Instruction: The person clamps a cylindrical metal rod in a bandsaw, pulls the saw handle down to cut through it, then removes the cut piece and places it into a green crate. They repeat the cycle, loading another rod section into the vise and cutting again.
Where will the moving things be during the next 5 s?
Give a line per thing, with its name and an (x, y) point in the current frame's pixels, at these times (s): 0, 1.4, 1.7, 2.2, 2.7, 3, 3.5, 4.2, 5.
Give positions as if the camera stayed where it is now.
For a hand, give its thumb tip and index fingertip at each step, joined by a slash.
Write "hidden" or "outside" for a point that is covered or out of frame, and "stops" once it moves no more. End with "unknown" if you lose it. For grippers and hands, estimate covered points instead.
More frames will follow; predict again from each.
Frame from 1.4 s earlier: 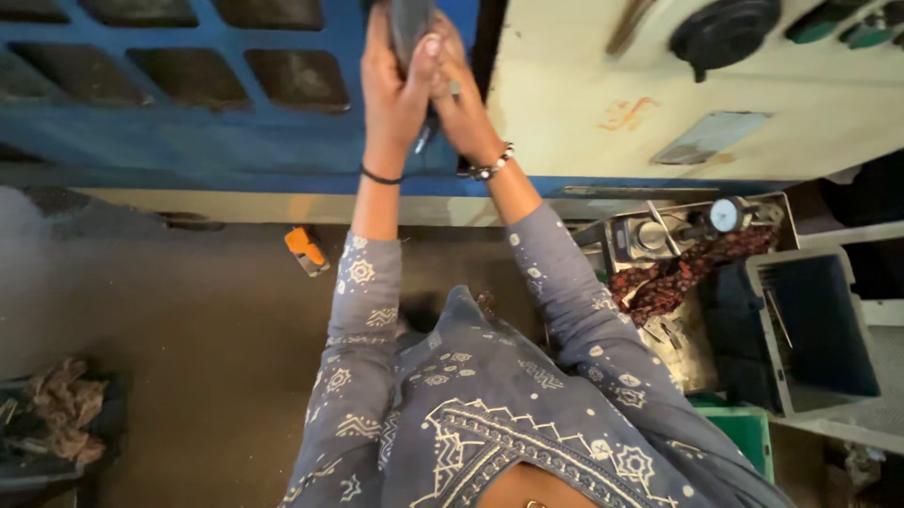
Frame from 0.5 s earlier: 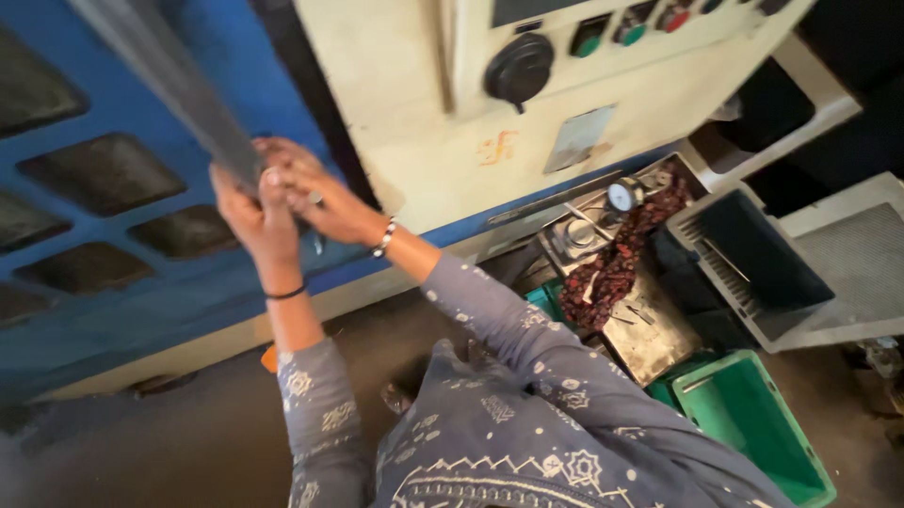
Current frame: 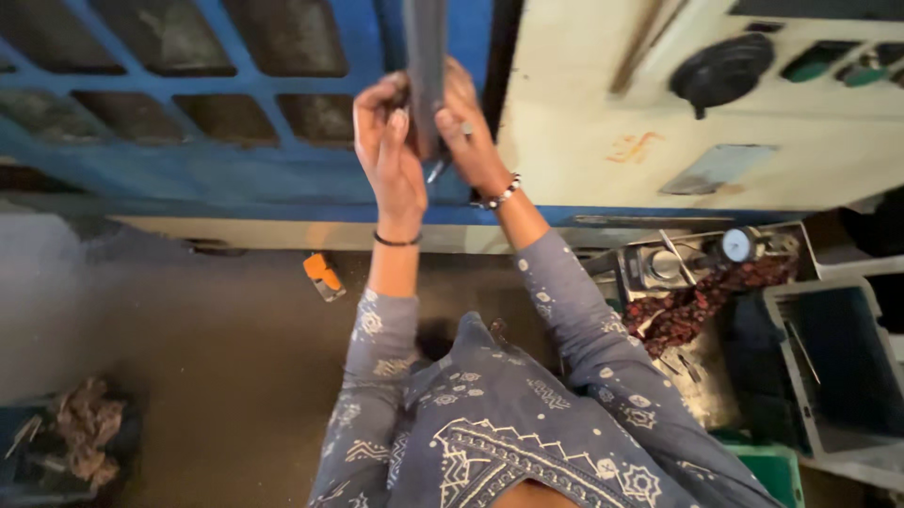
blue sliding door with steel handle: (254, 99) (258, 151) (261, 151) (260, 154) (261, 153) (263, 138) (202, 105) (82, 78) (32, 2)
plain steel rod: (436, 171) hidden hidden hidden hidden hidden hidden (373, 172) (391, 128)
left hand: (402, 114)/(390, 90) (454, 258)/(431, 200) (449, 253)/(428, 201) (466, 237)/(425, 198) (482, 217)/(425, 217) (472, 190)/(415, 202) (386, 59)/(295, 11) (259, 80)/(186, 55) (191, 133)/(143, 144)
right hand: (443, 116)/(424, 79) (453, 104)/(432, 88) (452, 106)/(430, 94) (443, 112)/(431, 81) (435, 125)/(423, 86) (430, 123)/(418, 87) (365, 131)/(369, 70) (391, 110)/(371, 106) (401, 75)/(389, 74)

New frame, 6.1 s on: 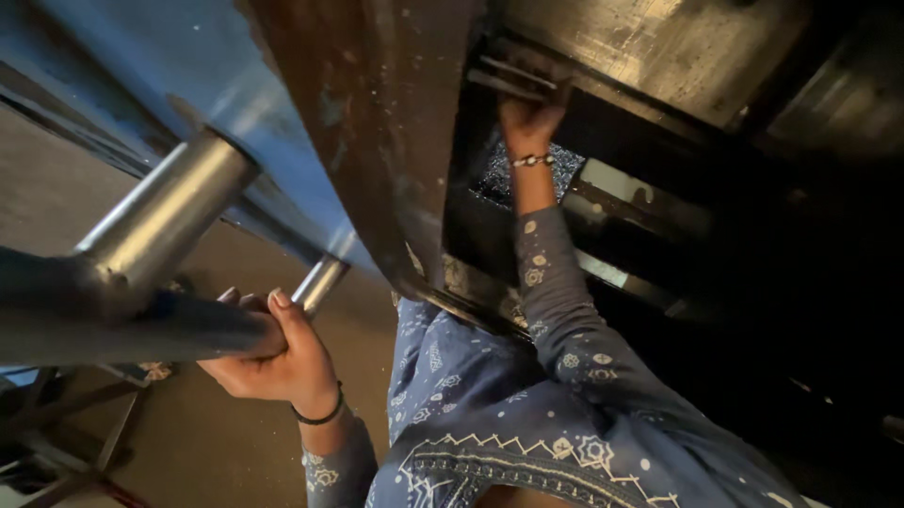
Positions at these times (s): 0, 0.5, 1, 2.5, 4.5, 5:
blue sliding door with steel handle: (184, 127) (191, 112) (171, 109) (161, 104) (374, 238) (580, 404)
machined steel rod with groove: hidden hidden hidden (485, 110) outside outside
left hand: (277, 292)/(225, 307) (288, 299)/(246, 309) (283, 302)/(241, 306) (273, 282)/(233, 291) (343, 213)/(312, 204) (583, 455)/(586, 394)
right hand: (580, 58)/(547, 39) (524, 21)/(493, 9) (469, 94)/(515, 64) (451, 102)/(507, 46) outside outside

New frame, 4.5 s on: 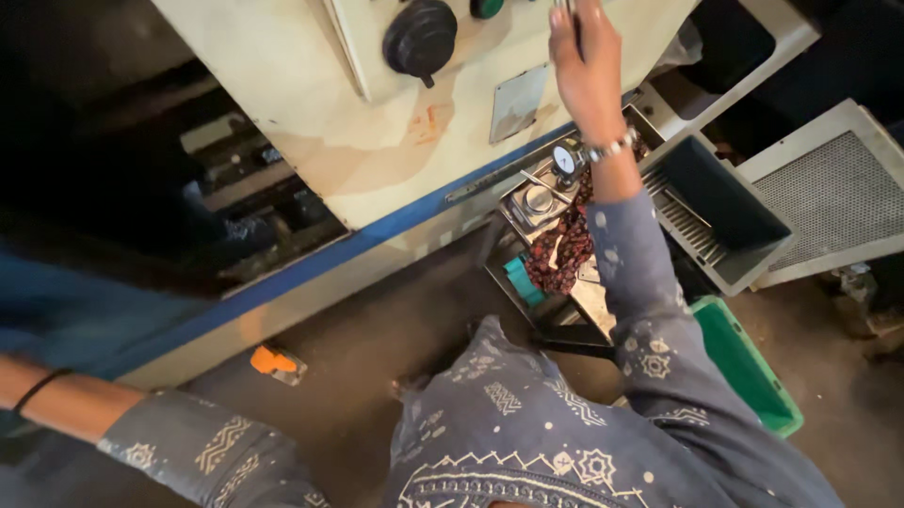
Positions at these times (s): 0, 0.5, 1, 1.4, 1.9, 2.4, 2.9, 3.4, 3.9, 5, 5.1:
blue sliding door with steel handle: (85, 332) (184, 269) stops
machined steel rod with groove: (571, 14) (514, 215) (484, 237) (480, 239) (491, 255) (482, 244) (488, 249) (481, 241) (563, 223) (563, 208) (562, 208)
left hand: (5, 334)/outside (306, 272)/(284, 241) (465, 248)/(458, 229) (452, 261)/(444, 232) (441, 272)/(429, 240) (445, 254)/(440, 234) (469, 261)/(468, 238) (462, 249)/(460, 233) (406, 263)/(404, 255) stops
right hand: (556, 19)/(554, 19) (520, 226)/(512, 210) (505, 249)/(500, 224) (493, 244)/(504, 218) (520, 254)/(538, 252) (491, 261)/(502, 228) (499, 261)/(499, 237) (497, 262)/(495, 239) (548, 228)/(551, 219) (552, 210)/(556, 202) (553, 208)/(556, 199)

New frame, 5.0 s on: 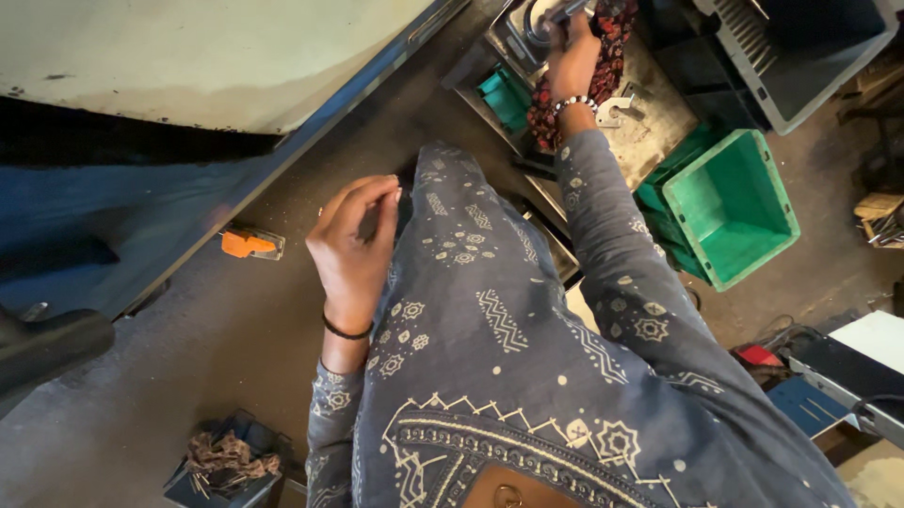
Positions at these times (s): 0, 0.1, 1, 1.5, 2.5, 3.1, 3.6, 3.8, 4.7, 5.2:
machined steel rod with groove: (568, 10) (566, 10) (598, 114) (613, 162) (657, 178) (672, 190) (664, 187) (655, 172) (652, 177) (743, 159)
rounded metal snap gauge: (621, 109) (621, 109) hidden hidden (706, 166) (649, 147) (657, 150) stops
rectangular metal snap gauge: hidden hidden hidden (637, 108) (637, 108) (637, 108) (622, 118) (644, 143) (647, 172) (615, 134)
left hand: (394, 191)/(389, 182) (393, 191)/(387, 181) (397, 205)/(392, 193) (577, 169)/(582, 143) (644, 195)/(668, 164) (605, 161)/(619, 130) (611, 123)/(616, 102) (633, 135)/(631, 124) (652, 147)/(660, 159) (627, 113)/(629, 118)
right hand: (551, 15)/outside (553, 12)/outside (550, 33)/(554, 4) (638, 137)/(602, 155) (665, 186)/(647, 197) (680, 181)/(655, 187) (672, 183)/(654, 175) (656, 181)/(651, 172) (660, 180)/(654, 184) (757, 170)/(721, 175)

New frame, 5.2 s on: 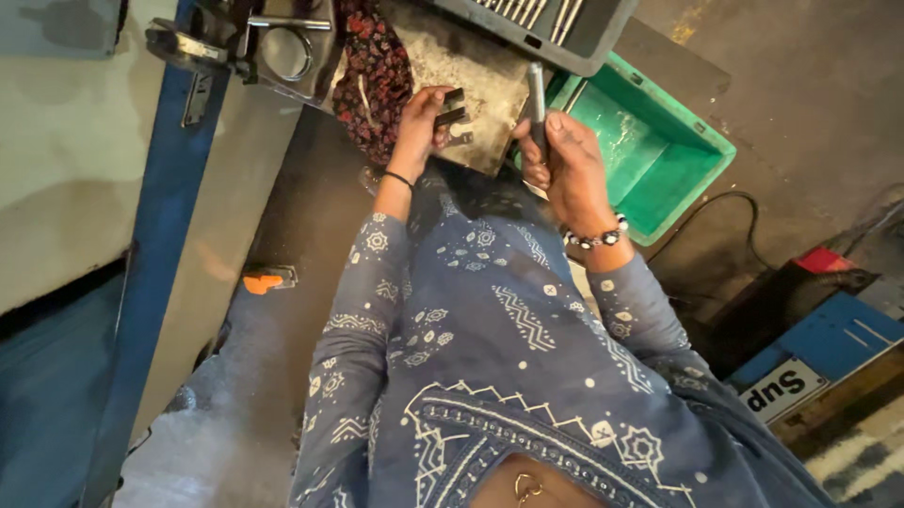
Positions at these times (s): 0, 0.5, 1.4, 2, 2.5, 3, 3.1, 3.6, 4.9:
machined steel rod with groove: (538, 113) (554, 187) (576, 270) (590, 233) (561, 200) (586, 162) (629, 123) (584, 120) hidden
rectangular metal snap gauge: (452, 107) (451, 96) (449, 73) (449, 73) (449, 73) (449, 73) (449, 73) (449, 73) hidden
left hand: (450, 82)/(463, 81) (422, 132)/(444, 79) (522, 306)/(509, 270) (530, 262)/(525, 226) (555, 206)/(541, 202) (501, 184)/(510, 181) (463, 181)/(478, 178) (403, 226)/(404, 222) (442, 490)/(447, 488)
right hand: (556, 122)/(525, 138) (577, 190)/(600, 171) (621, 233)/(632, 225) (612, 244)/(641, 202) (581, 217)/(589, 199) (617, 172)/(608, 161) (625, 141)/(627, 139) (568, 99)/(583, 84) (417, 481)/(428, 472)

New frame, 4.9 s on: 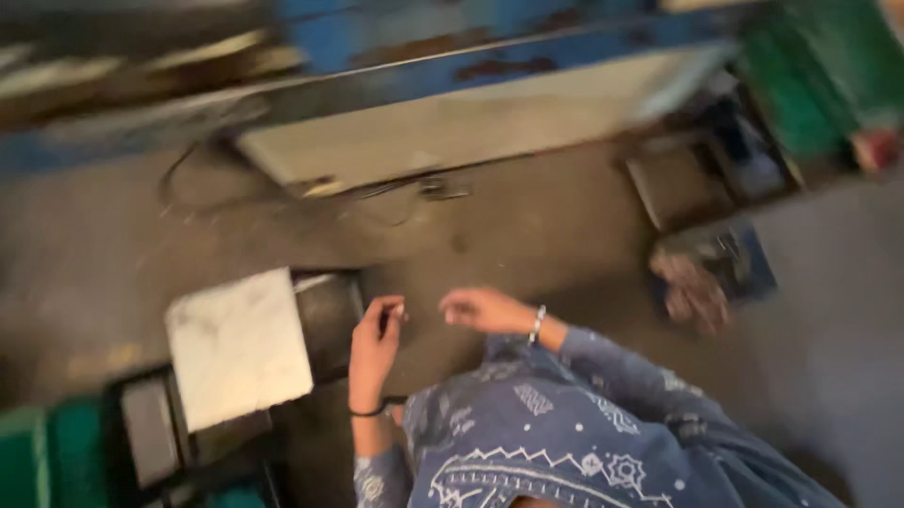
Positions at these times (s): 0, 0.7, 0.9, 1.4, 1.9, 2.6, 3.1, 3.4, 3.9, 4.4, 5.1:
rusty blue sliding door with steel handle: (452, 25) (452, 25) (452, 25) (423, 6) (391, 57) outside outside (272, 31) (235, 43) (254, 64) (278, 62)
left hand: (400, 311)/(401, 301) (604, 165)/(612, 153) (638, 93)/(642, 84) outside outside outside outside outside outside outside outside
right hand: (447, 317)/(441, 305) (604, 143)/(603, 140) (649, 101)/(649, 97) (880, 77)/(892, 72) outside outside outside outside outside outside outside

